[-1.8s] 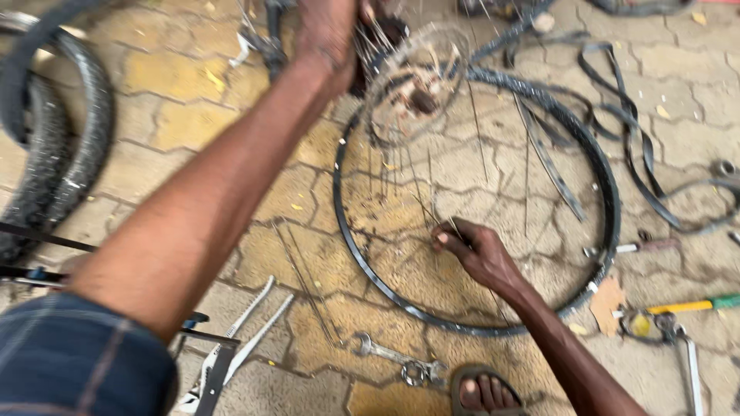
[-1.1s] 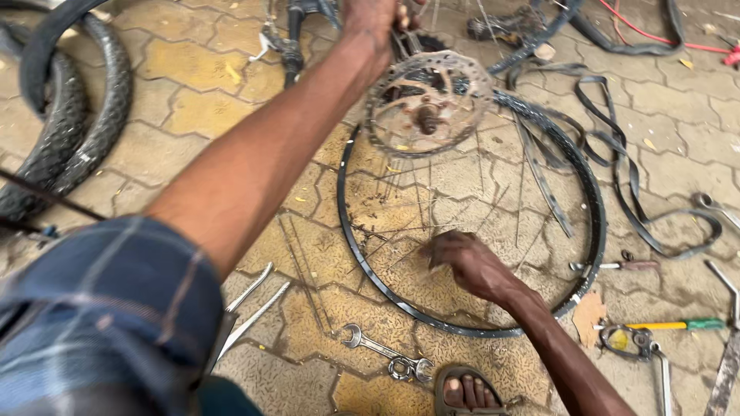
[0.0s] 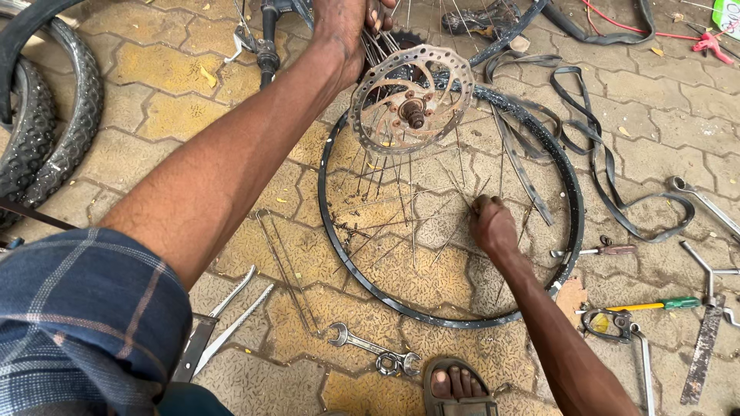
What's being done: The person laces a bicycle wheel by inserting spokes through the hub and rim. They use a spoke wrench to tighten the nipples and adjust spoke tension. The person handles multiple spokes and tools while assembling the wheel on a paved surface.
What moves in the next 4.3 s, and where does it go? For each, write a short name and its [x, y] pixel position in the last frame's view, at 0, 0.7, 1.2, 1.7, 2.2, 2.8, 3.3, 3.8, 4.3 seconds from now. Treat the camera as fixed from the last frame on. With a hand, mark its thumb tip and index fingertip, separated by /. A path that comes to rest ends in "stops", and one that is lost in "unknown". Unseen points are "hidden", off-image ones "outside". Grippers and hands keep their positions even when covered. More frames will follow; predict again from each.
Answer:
bunch of loose metal spokes: [475, 207] [465, 218] [436, 214] [438, 209] [437, 215] [448, 213] [437, 202] [434, 206] [433, 195]
left hand: outside/[382, 6] [380, 1]/[373, 13] [383, 5]/[376, 17] [386, 4]/[378, 14] [382, 5]/[376, 16] [374, 6]/[373, 19] [368, 13]/[370, 34] [370, 13]/[364, 20] [367, 17]/[355, 22]
right hand: [480, 205]/[479, 213] [467, 211]/[461, 202] [435, 215]/[429, 213] [434, 207]/[429, 207] [433, 210]/[434, 212] [437, 213]/[444, 208] [443, 189]/[439, 210] [432, 198]/[432, 197] [428, 190]/[430, 188]

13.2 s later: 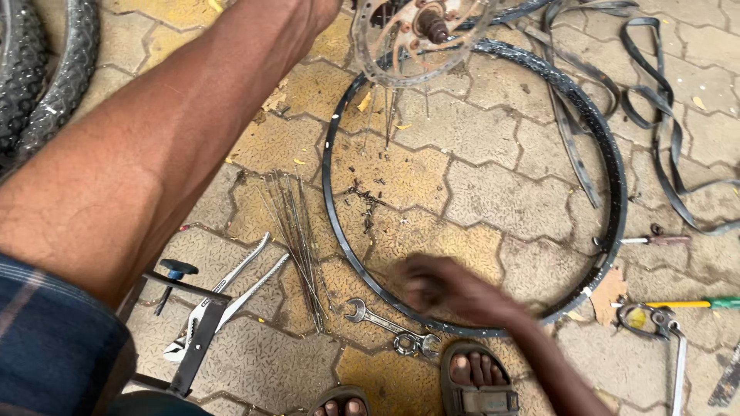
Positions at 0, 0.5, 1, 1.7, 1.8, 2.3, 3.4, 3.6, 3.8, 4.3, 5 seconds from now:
bicycle hub with disc rotor and spokes: hidden hidden [541, 80] [452, 178] [450, 180] [471, 159] [484, 118] [486, 115] [488, 117] [485, 133] [487, 157]
right hand: [411, 281]/[394, 278] [426, 176]/[515, 91] [483, 208]/[489, 177] [491, 218]/[490, 223] [494, 220]/[490, 221] [483, 223]/[498, 211] [342, 85]/[339, 68] [348, 110]/[332, 96] [352, 149]/[335, 144] [314, 127]/[308, 112] [320, 161]/[314, 146]

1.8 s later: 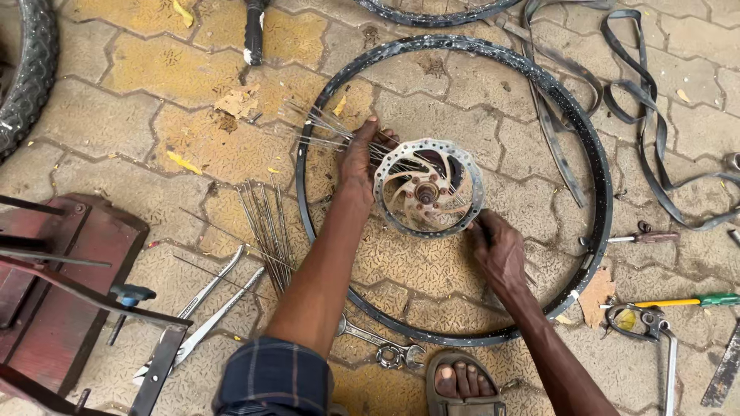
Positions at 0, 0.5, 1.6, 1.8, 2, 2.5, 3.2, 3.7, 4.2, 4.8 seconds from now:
bicycle hub with disc rotor and spokes: [428, 186] [446, 164] [433, 109] [432, 106] [433, 110] [432, 129] [435, 154] [434, 163] [441, 171] [458, 187]
left hand: [374, 120]/[374, 133] [365, 112]/[351, 135] [405, 92]/[410, 93] [403, 90]/[396, 90] [403, 84]/[396, 96] [395, 98]/[392, 93] [393, 90]/[399, 99] [391, 98]/[397, 102] [373, 109]/[384, 120] [352, 142]/[368, 152]
right hand: [475, 225]/[471, 226] [463, 230]/[477, 217] [312, 91]/[308, 73] [318, 117]/[301, 104] [323, 158]/[305, 154] [283, 136]/[276, 121] [291, 172]/[284, 156] [345, 198]/[342, 185] [400, 265]/[394, 251] [475, 257]/[489, 233]

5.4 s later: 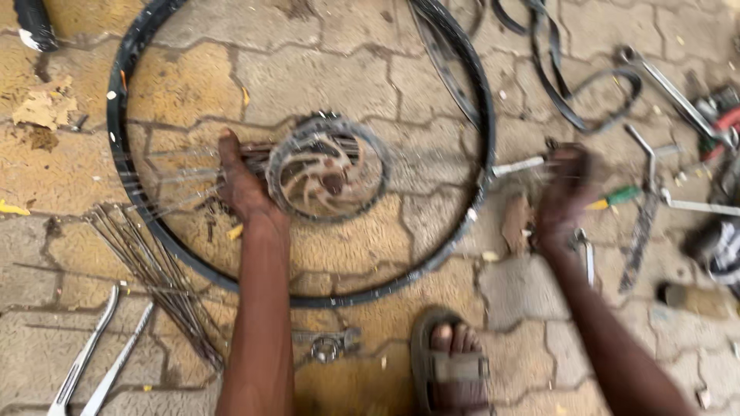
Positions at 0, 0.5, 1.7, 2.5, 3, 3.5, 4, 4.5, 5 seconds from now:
bicycle hub with disc rotor and spokes: [327, 169] [341, 109] [317, 95] [269, 252] stops
folding hex key multi-tool: hidden hidden hidden [361, 225] [363, 238] [369, 243] [364, 265] [365, 264] [376, 266]
left hand: [223, 135]/[236, 151] [240, 127]/[264, 157] [231, 140]/[230, 165] [252, 213]/[248, 244] [364, 264]/[357, 205] [349, 239]/[359, 206] [339, 246]/[351, 225] [335, 240]/[351, 229] [360, 262]/[362, 236]
right hand: [568, 171]/[576, 160] [528, 106]/[547, 108] [535, 68]/[533, 73] [358, 251]/[366, 191] [368, 261]/[381, 198] [380, 258]/[387, 203] [375, 272]/[366, 233] [373, 271]/[369, 257] [373, 265]/[372, 240]

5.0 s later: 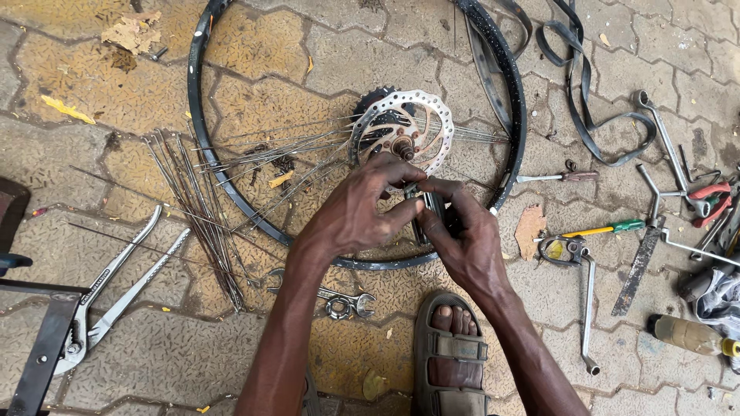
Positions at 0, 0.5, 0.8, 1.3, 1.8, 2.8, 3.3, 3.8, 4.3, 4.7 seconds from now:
bicycle hub with disc rotor and spokes: [400, 132] [400, 132] [400, 132] [400, 132] [400, 132] [403, 127] [365, 97] [362, 84] [360, 95] [360, 93]
folding hex key multi-tool: [427, 213] [428, 205] [426, 207] [414, 204] [414, 217] [441, 154] [409, 126] [419, 150] [402, 131] [403, 123]
left hand: [417, 203]/[416, 185] [403, 200]/[407, 193] [405, 192]/[409, 186] [392, 160]/[400, 166] [414, 182]/[415, 183] [371, 137]/[368, 147] [350, 135]/[348, 131] [343, 91]/[323, 84] [353, 46]/[360, 88] [354, 36]/[365, 87]
right hand: [423, 211]/[426, 189] [421, 215]/[424, 184] [422, 211]/[424, 178] [415, 213]/[418, 179] [398, 214]/[400, 195] [429, 145]/[449, 129] [397, 117]/[408, 99] [410, 127]/[410, 118] [391, 104]/[392, 99] [390, 92]/[388, 95]

